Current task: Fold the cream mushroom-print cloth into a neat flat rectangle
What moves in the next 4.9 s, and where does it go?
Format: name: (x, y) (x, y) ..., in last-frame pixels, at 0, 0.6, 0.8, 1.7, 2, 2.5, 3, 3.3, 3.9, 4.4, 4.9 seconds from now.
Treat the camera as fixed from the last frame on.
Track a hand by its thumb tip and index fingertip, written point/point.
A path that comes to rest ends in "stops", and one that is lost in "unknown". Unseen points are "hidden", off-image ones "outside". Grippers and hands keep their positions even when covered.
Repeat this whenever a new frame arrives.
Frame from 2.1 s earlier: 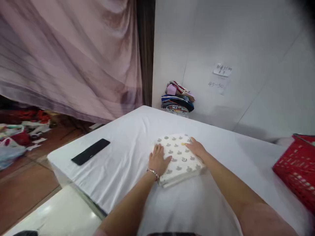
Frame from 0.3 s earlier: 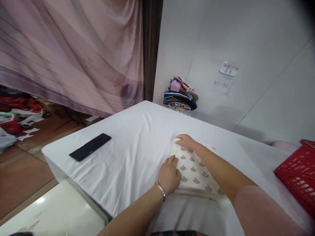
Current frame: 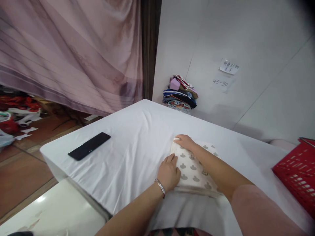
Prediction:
cream mushroom-print cloth: (196, 167) (199, 165) (199, 165) (199, 164) (199, 164) (200, 163) (213, 169) (225, 188) (195, 172) (190, 153) (195, 153)
left hand: (176, 169)/(178, 158) (175, 167)/(178, 157) (175, 166)/(177, 157) (175, 184)/(189, 176) (175, 181)/(188, 174) (178, 180)/(188, 173) (177, 171)/(186, 158) (191, 153)/(188, 133) (175, 149)/(169, 142) (173, 139)/(165, 134) (167, 163)/(165, 165)
right hand: (174, 141)/(174, 140) (184, 170)/(180, 159) (200, 189)/(193, 175) (234, 198)/(219, 180) (232, 197)/(220, 181) (230, 192)/(217, 176) (247, 186)/(249, 167) (278, 159)/(286, 135) (205, 153)/(209, 146) (203, 145)/(203, 140) (177, 175)/(173, 169)

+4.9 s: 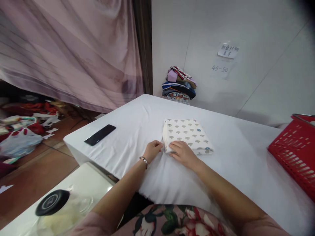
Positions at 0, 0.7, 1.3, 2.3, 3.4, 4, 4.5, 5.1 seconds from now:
left hand: (163, 145)/(162, 148) (166, 140)/(166, 144) (166, 141)/(167, 144) (164, 143)/(167, 144) (165, 139)/(166, 142) (167, 141)/(166, 142) (166, 140)/(165, 143) (166, 137)/(166, 140)
right hand: (170, 153)/(168, 149) (173, 149)/(169, 147) (170, 141)/(171, 144) (170, 142)/(170, 143) (170, 142)/(170, 142) (171, 142)/(171, 142) (167, 142)/(171, 141) (171, 140)/(172, 139)

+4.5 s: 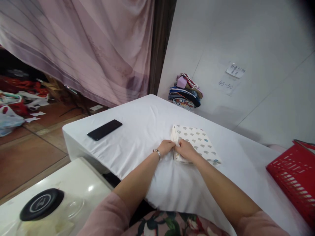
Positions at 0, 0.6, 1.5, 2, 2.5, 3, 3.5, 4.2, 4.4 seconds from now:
left hand: (175, 145)/(174, 149) (174, 142)/(174, 145) (178, 138)/(180, 138) unknown
right hand: (175, 147)/(179, 147) (180, 146)/(181, 146) (182, 144)/(183, 144) (183, 143)/(185, 144) (181, 144)/(183, 144) (182, 144)/(184, 144) (179, 146)/(181, 146) stops

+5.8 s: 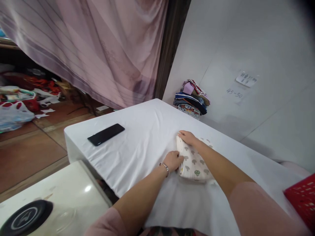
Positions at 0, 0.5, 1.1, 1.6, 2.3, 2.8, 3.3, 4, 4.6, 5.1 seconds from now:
cream mushroom-print cloth: (196, 159) (195, 158) (198, 162) (203, 165) (203, 167) (204, 167) (203, 167) (202, 163) (203, 161) (204, 160)
left hand: (182, 158)/(180, 162) (181, 158)/(181, 162) (184, 156)/(182, 156) (184, 158)/(184, 157) (186, 159)/(185, 158) (187, 160)/(186, 155) (186, 157)/(183, 152) (183, 157)/(182, 154) (183, 156)/(181, 154) (184, 155)/(181, 151)
right hand: (178, 134)/(178, 133) (177, 130)/(179, 136) (182, 132)/(186, 138) (179, 141)/(182, 146) (180, 144)/(183, 147) (181, 142)/(180, 144) (180, 144)/(183, 145) (183, 137)/(184, 134) (200, 140)/(200, 134) (225, 187)/(230, 173)

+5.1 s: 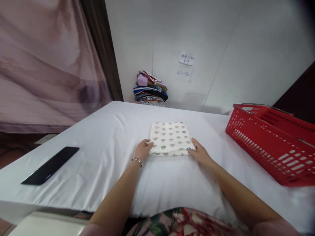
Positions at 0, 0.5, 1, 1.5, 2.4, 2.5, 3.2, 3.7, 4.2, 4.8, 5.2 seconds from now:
cream mushroom-print cloth: (171, 138) (170, 142) (171, 142) (171, 143) (173, 145) (174, 146) (173, 147) (173, 145) (173, 145) (157, 104) (153, 131)
left hand: (153, 142)/(151, 141) (148, 146)/(145, 144) (163, 148)/(161, 140) (155, 140)/(155, 137) (155, 142)/(156, 141) (159, 149)/(160, 149) (156, 147)/(156, 145) (152, 147)/(146, 140) (153, 149)/(149, 140) (136, 113)/(139, 106) (140, 151)/(147, 144)
right hand: (190, 149)/(191, 138) (192, 161)/(190, 148) (175, 163)/(171, 149) (181, 148)/(177, 142) (164, 127)/(162, 126) (155, 125)/(157, 128) (155, 127)/(157, 127) (158, 125)/(158, 125) (166, 127)/(157, 117) (173, 109)/(168, 99) (174, 141)/(168, 140)

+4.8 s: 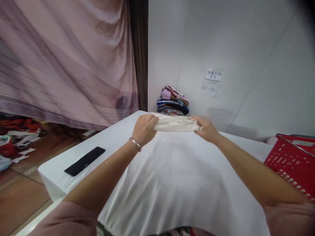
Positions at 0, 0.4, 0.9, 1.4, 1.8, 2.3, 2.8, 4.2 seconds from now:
cream mushroom-print cloth: (176, 123) (169, 148) (169, 151) stops
left hand: (155, 129)/(159, 123) (152, 167)/(160, 161) (156, 165)/(157, 162) (156, 163)/(156, 163) (158, 164)/(158, 165) (163, 163)/(164, 166) stops
right hand: (192, 131)/(188, 119) (189, 164)/(182, 161) (195, 161)/(191, 160) (188, 163)/(193, 167) (190, 163)/(192, 166) (177, 165)/(174, 165) stops

